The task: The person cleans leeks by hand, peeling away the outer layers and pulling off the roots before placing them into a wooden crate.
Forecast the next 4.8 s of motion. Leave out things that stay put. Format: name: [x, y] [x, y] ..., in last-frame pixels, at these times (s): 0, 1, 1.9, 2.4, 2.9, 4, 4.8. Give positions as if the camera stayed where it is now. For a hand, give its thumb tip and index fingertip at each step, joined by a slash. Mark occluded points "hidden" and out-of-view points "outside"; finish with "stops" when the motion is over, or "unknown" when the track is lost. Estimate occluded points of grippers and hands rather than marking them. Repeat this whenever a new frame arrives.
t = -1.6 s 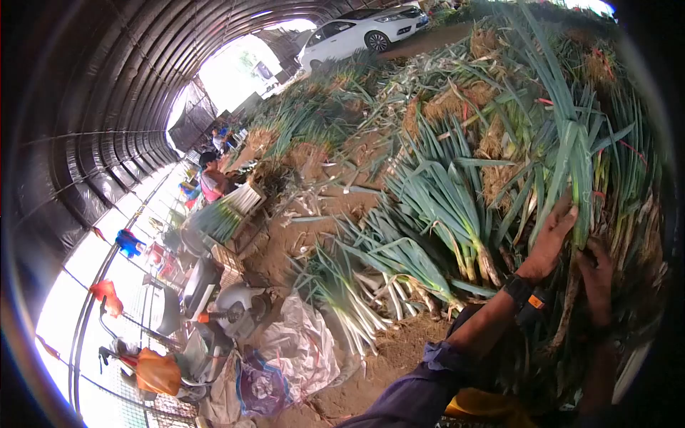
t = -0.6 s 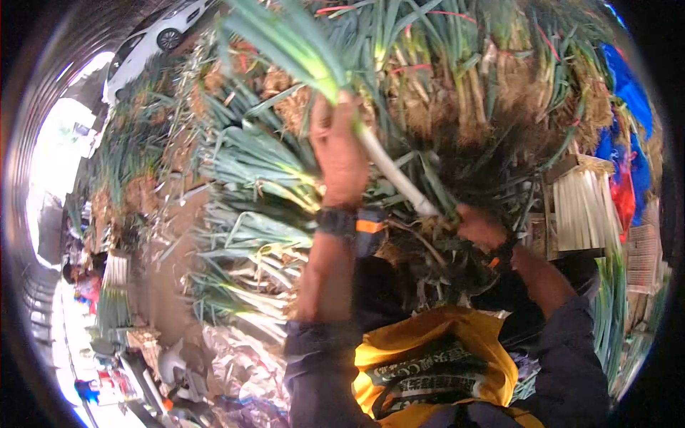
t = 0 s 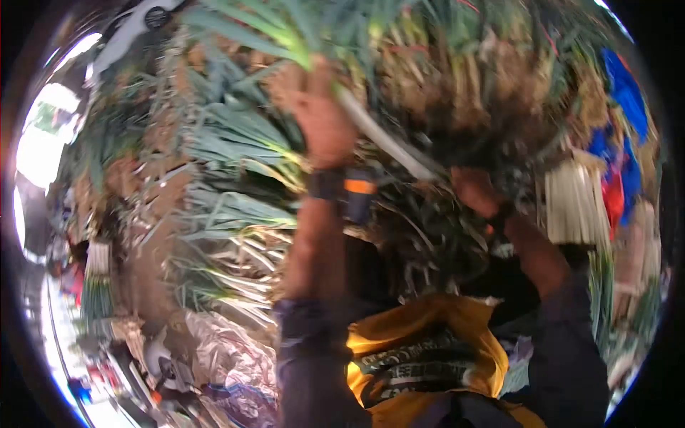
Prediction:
long leek with a white stalk: [326, 80] [273, 139] [326, 62] [327, 58] [315, 64] [307, 65] [288, 63]
left hand: [334, 67]/[325, 59] [265, 109]/[265, 115] [323, 60]/[324, 49] [322, 54]/[331, 45] [313, 73]/[309, 65] [293, 46]/[294, 53] [279, 55]/[284, 54]
right hand: [454, 182]/[456, 179] [460, 222]/[461, 219] [344, 84]/[341, 60] [359, 75]/[353, 67] [413, 135]/[402, 123] [380, 129]/[376, 118] [388, 127]/[386, 115]

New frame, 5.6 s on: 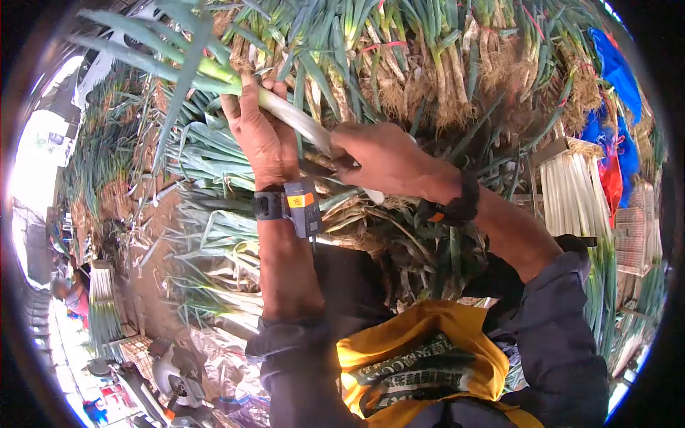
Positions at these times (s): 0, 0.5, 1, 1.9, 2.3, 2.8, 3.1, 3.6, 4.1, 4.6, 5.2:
long leek with a white stalk: [252, 92] [266, 90] [213, 111] [221, 106] [226, 103] [228, 98] [207, 116] [204, 123] [197, 124] [208, 131] [204, 130]
left hand: [250, 81]/[241, 77] [245, 83]/[255, 77] [201, 109]/[212, 97] [204, 104]/[208, 93] [216, 100]/[228, 93] [224, 96]/[233, 83] [198, 111]/[211, 108] [189, 122]/[205, 115] [188, 128]/[209, 111] [182, 131]/[198, 114] [178, 136]/[197, 125]
right hand: [343, 165]/[342, 149] [344, 137]/[343, 119] [365, 181]/[360, 170] [359, 153]/[361, 139] [366, 144]/[371, 132] [374, 158]/[373, 147] [374, 174]/[369, 170] [385, 179]/[373, 157] [375, 170]/[380, 165] [370, 171]/[378, 168] [367, 174]/[370, 174]

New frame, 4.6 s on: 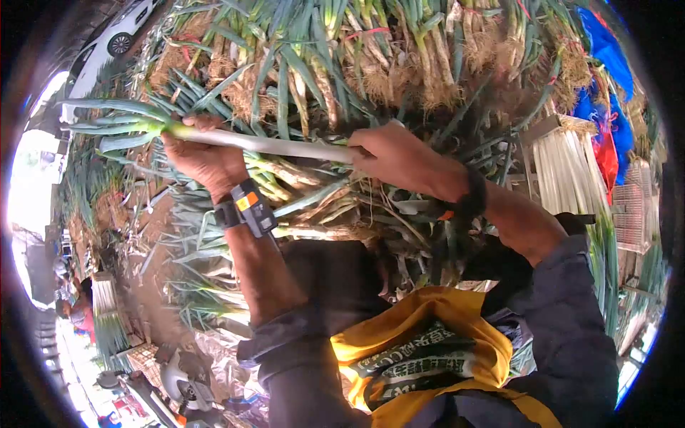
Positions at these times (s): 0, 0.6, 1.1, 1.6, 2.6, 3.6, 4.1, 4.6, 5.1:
long leek with a white stalk: [187, 133] [185, 132] [183, 136] [183, 136] [310, 53] [323, 60] [325, 62] [376, 49] [388, 62]
left hand: [163, 135]/[178, 117] [160, 141]/[177, 128] [160, 142]/[174, 116] [156, 142]/[177, 123] [257, 66]/[277, 56] [294, 62]/[316, 58] [277, 66]/[304, 56] [370, 93]/[371, 91] [326, 60]/[341, 57]
right hand: [354, 158]/[362, 155] [350, 162]/[354, 161] [350, 176]/[351, 175] [376, 203]/[377, 201] [369, 57]/[370, 42] [358, 75]/[349, 73] [369, 50]/[346, 52] [410, 44]/[387, 41] [436, 78]/[433, 45]

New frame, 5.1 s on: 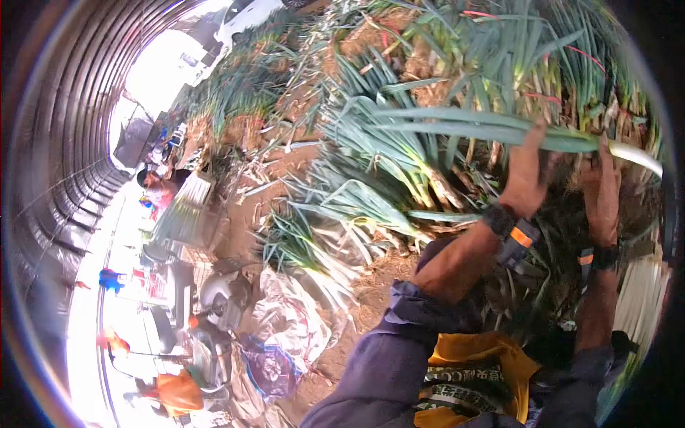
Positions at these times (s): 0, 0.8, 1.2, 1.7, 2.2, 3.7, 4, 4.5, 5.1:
long leek with a white stalk: [567, 141] [640, 336] hidden [631, 360] [631, 350] [631, 356] hidden hidden hidden
left hand: [537, 122]/[542, 122] [596, 170]/[598, 171] [614, 247]/[612, 249] [645, 289]/[644, 288] [642, 307]/[645, 313] [640, 315]/[643, 314] [629, 309]/[645, 295] [599, 188]/[601, 189] [537, 115]/[543, 118]

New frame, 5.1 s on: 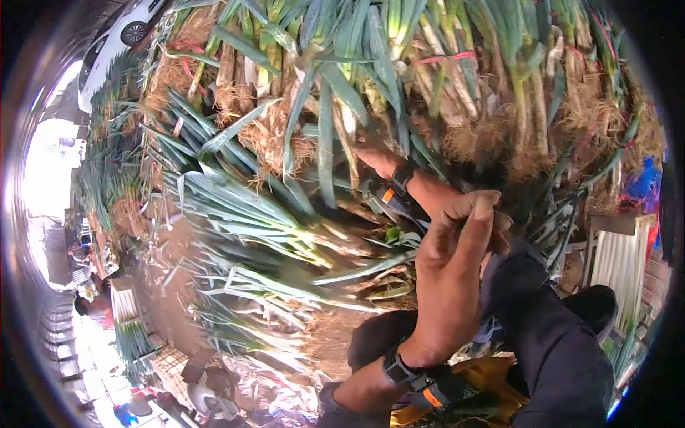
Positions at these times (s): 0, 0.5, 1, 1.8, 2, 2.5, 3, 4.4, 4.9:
leek with broad leaves and roots: [362, 118] [367, 92] [483, 173] [515, 346] [456, 332] [432, 354] [372, 380] [306, 360] [376, 352]
left hand: [483, 206]/[493, 193] [482, 188]/[491, 177] [510, 199]/[515, 188] [467, 320]/[476, 323] [470, 320]/[468, 267] [422, 382]/[437, 295] [351, 407]/[344, 338] [276, 378]/[292, 336] [358, 368]/[350, 333]
right hand: [343, 135]/[348, 124] [374, 133]/[375, 121] [396, 264]/[395, 242] [469, 426]/[473, 401] [502, 403]/[506, 378] [491, 359]/[488, 325] [506, 305]/[506, 291] [476, 406]/[478, 378] [492, 340]/[492, 330]

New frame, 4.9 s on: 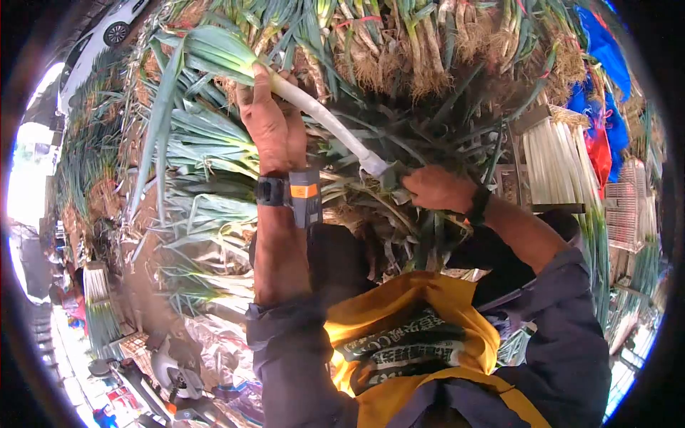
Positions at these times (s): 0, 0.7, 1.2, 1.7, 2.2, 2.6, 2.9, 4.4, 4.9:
leek with broad leaves and roots: [271, 80] [241, 66] [219, 93] [243, 97] [269, 76] [223, 80] [230, 74] [307, 31] [315, 62]
left hand: [258, 69]/[258, 63] [223, 53]/[216, 59] [227, 79]/[219, 81] [257, 89]/[252, 89] [257, 63]/[258, 67] [199, 76]/[219, 70] [196, 71]/[222, 64] [287, 20]/[312, 6] [293, 32]/[316, 26]
right hand: [415, 198]/[410, 184] [418, 149]/[418, 122] [325, 149]/[324, 139] [352, 161]/[350, 153] [424, 205]/[419, 190] [441, 140]/[437, 118] [349, 159]/[347, 127] [338, 62]/[333, 53] [351, 25]/[353, 24]

